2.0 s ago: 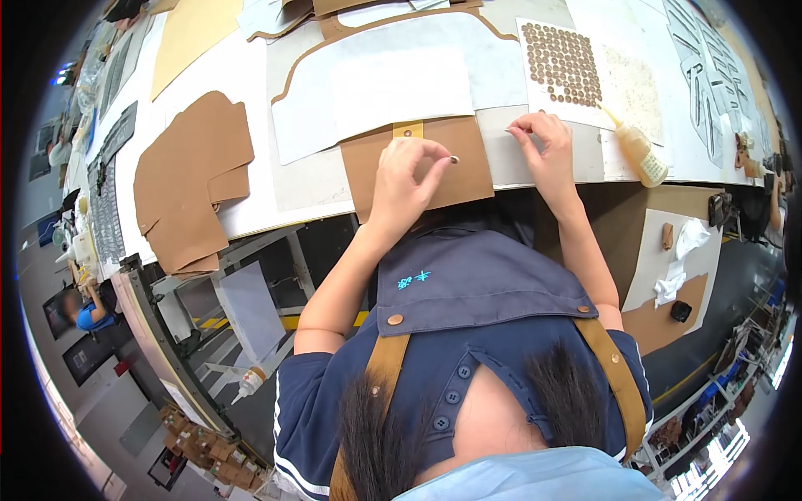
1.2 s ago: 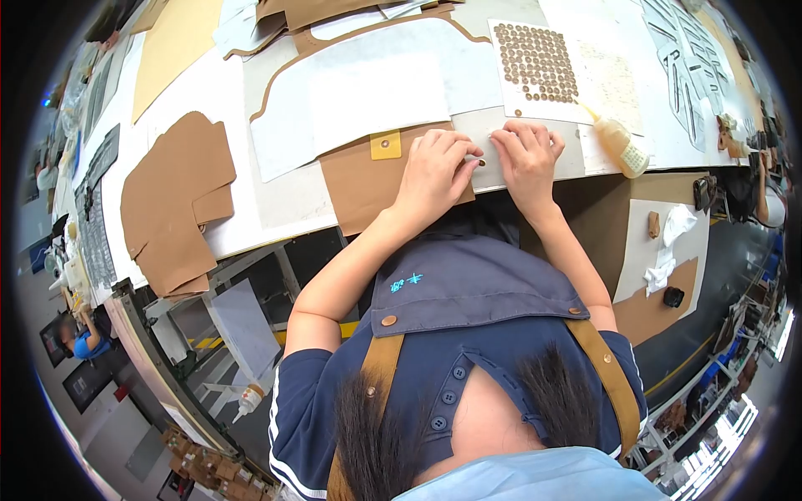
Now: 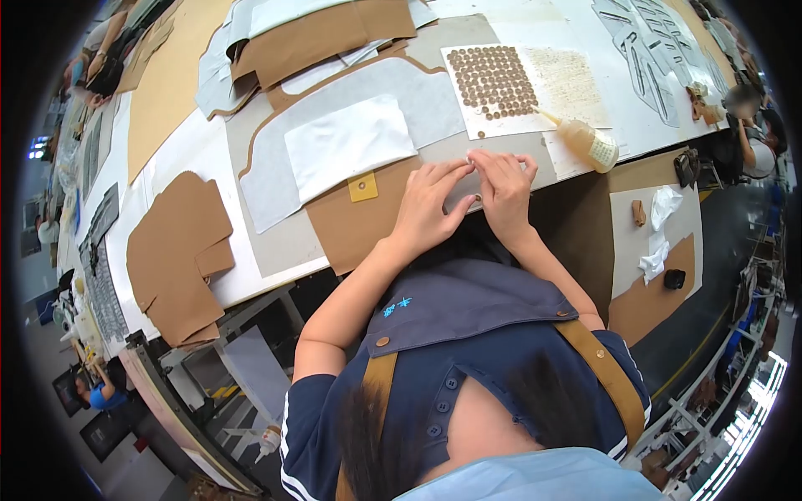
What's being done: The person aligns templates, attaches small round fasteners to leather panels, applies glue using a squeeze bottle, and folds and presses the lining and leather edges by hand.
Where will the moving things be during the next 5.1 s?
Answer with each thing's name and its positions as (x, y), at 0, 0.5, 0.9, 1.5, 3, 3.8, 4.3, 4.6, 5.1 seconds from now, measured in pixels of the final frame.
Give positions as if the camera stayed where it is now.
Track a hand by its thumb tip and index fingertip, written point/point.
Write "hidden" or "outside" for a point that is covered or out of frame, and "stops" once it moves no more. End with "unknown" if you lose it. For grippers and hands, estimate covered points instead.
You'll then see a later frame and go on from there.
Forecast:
small round fastener: (471, 160) (460, 166) (462, 172) (472, 159) (406, 183) (335, 198) (333, 199) stops
left hand: (470, 201)/(470, 168) (464, 202)/(466, 174) (461, 202)/(464, 175) (446, 192)/(453, 185) (380, 225)/(377, 199) unknown
right hand: (480, 168)/(472, 155) (484, 158)/(487, 121) (472, 170)/(467, 127) (479, 159)/(495, 116) (428, 176)/(435, 147) (364, 177)/(343, 157) (359, 177)/(337, 159) (366, 183)/(335, 167) (379, 187)/(348, 171)

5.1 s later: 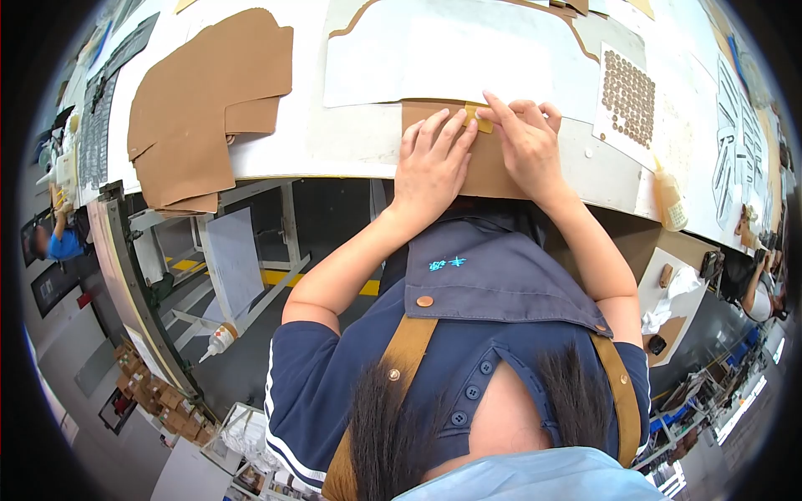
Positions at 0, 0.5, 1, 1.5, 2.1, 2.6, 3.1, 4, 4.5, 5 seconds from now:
small yellow template: (477, 118) (472, 120) (474, 116) (541, 78) (635, 189) stops
glue squeeze bottle: (669, 199) (669, 199) (669, 199) (669, 199) (669, 199) (667, 194) (700, 210) (499, 47) (478, 47) (497, 50)
left hand: (463, 156)/(475, 123) (461, 153)/(458, 124) (457, 152)/(452, 133) (467, 143)/(467, 115) (468, 143)/(480, 113) (426, 14)/outside outside (417, 25)/(403, 22) (412, 23)/(408, 15) (412, 22)/(409, 13)
right hand: (503, 127)/(487, 94) (493, 139)/(466, 109) (483, 129)/(473, 95) (555, 83)/(547, 71) (634, 207)/(639, 194) (673, 206)/(685, 208) (713, 239)/(704, 208) (506, 45)/(523, 15) (478, 47)/(493, 10) (502, 50)/(520, 13)

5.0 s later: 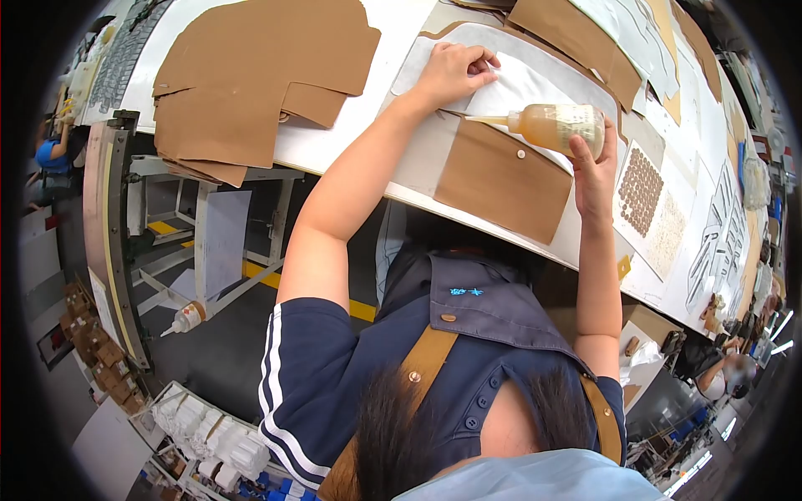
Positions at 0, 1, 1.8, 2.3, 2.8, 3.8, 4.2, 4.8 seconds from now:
glue squeeze bottle: (558, 129) (549, 126) (547, 128) (532, 157) (615, 183) (636, 203) (625, 228) (606, 299)
left hand: (493, 76)/(493, 67) (493, 75)/(492, 66) (493, 75)/(493, 66) (495, 76)/(493, 67) (493, 76)/(494, 66) (499, 84)/(510, 76) stops
right hand: (570, 136)/(589, 106) (556, 135)/(581, 97) (551, 139)/(575, 98) (536, 171)/(557, 123) (642, 201)/(616, 166) (649, 208)/(663, 186) (639, 232)/(652, 209) (623, 316)/(629, 291)

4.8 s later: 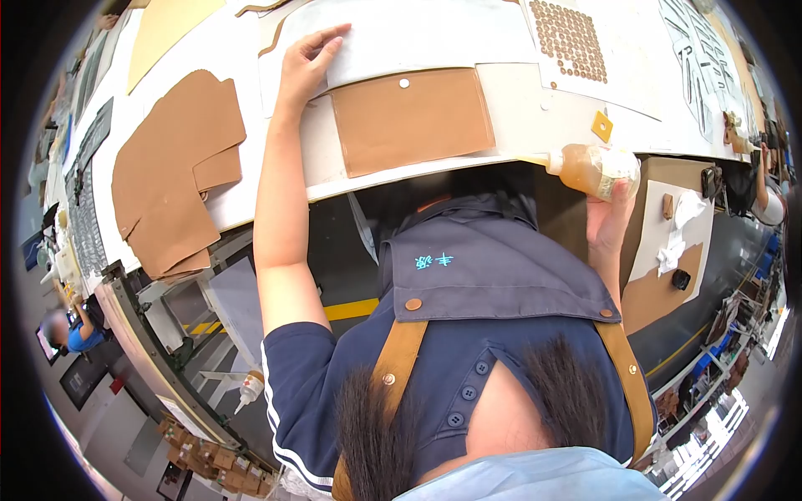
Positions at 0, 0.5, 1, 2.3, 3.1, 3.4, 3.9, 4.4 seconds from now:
glue squeeze bottle: (595, 170) (564, 188) (512, 192) (614, 126) stops
left hand: (340, 40)/(347, 26) (339, 40)/(347, 27) (340, 43)/(346, 31) (337, 40)/(344, 18) (333, 4)/outside (455, 5)/outside outside outside
right hand: (620, 180)/(617, 147) (567, 202)/(602, 179) (501, 223)/(553, 184) (642, 142)/(638, 137) outside/(461, 2) (469, 9)/(460, 13) (458, 45)/(465, 46) outside/(459, 9)

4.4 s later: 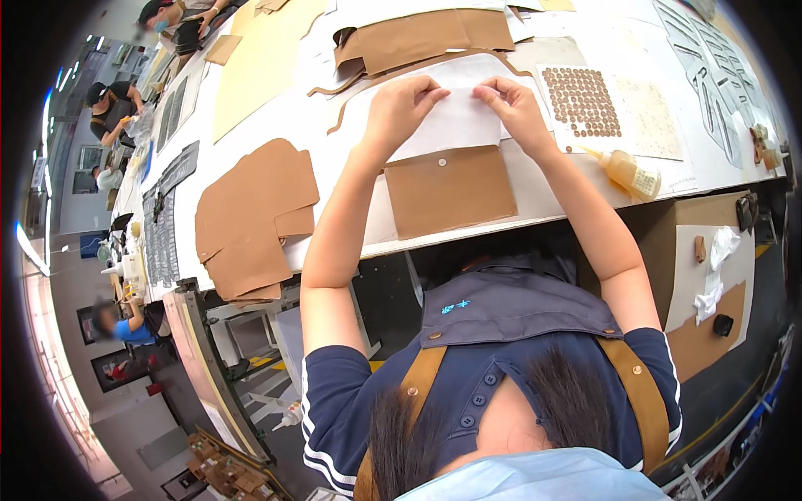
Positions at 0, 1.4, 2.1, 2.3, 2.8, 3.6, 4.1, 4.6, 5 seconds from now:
left hand: (441, 93)/(432, 93) (363, 110)/(371, 112) (382, 210)/(379, 206) (390, 232)/(392, 228) (388, 243)/(398, 232) (495, 216)/(473, 162) (515, 208)/(490, 153) (509, 191)/(495, 151) (525, 211)/(496, 154)
right hand: (479, 88)/(474, 97) (483, 86)/(470, 96) (509, 182)/(500, 176) (511, 202)/(503, 198) (518, 215)/(503, 206) (535, 209)/(522, 195) (540, 200)/(530, 187) stops

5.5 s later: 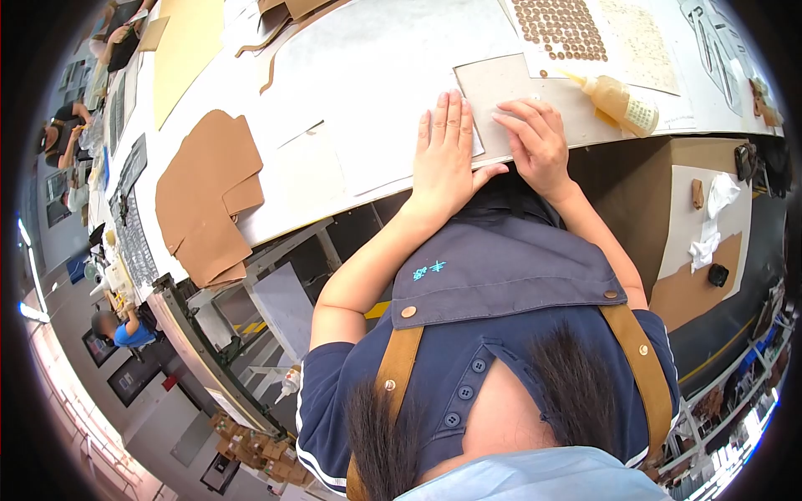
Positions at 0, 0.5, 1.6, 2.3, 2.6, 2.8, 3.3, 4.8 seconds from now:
brown leather panel with white lining: (386, 80) (386, 80) (386, 80) (386, 74) (398, 56) (406, 63) (364, 99) (374, 100)
left hand: (504, 170)/(462, 102) (492, 158)/(461, 95) (476, 194)/(427, 133) (301, 170)/(381, 127) (367, 186)/(379, 117) (339, 177)/(413, 103) (324, 181)/(316, 160) (367, 172)/(363, 140)
right hand: (511, 132)/(500, 116) (512, 128)/(502, 114) (509, 122)/(496, 108) (434, 77)/(429, 65) (424, 30)/outside (323, 65)/(309, 6) (371, 131)/(356, 117) (395, 136)/(377, 134)

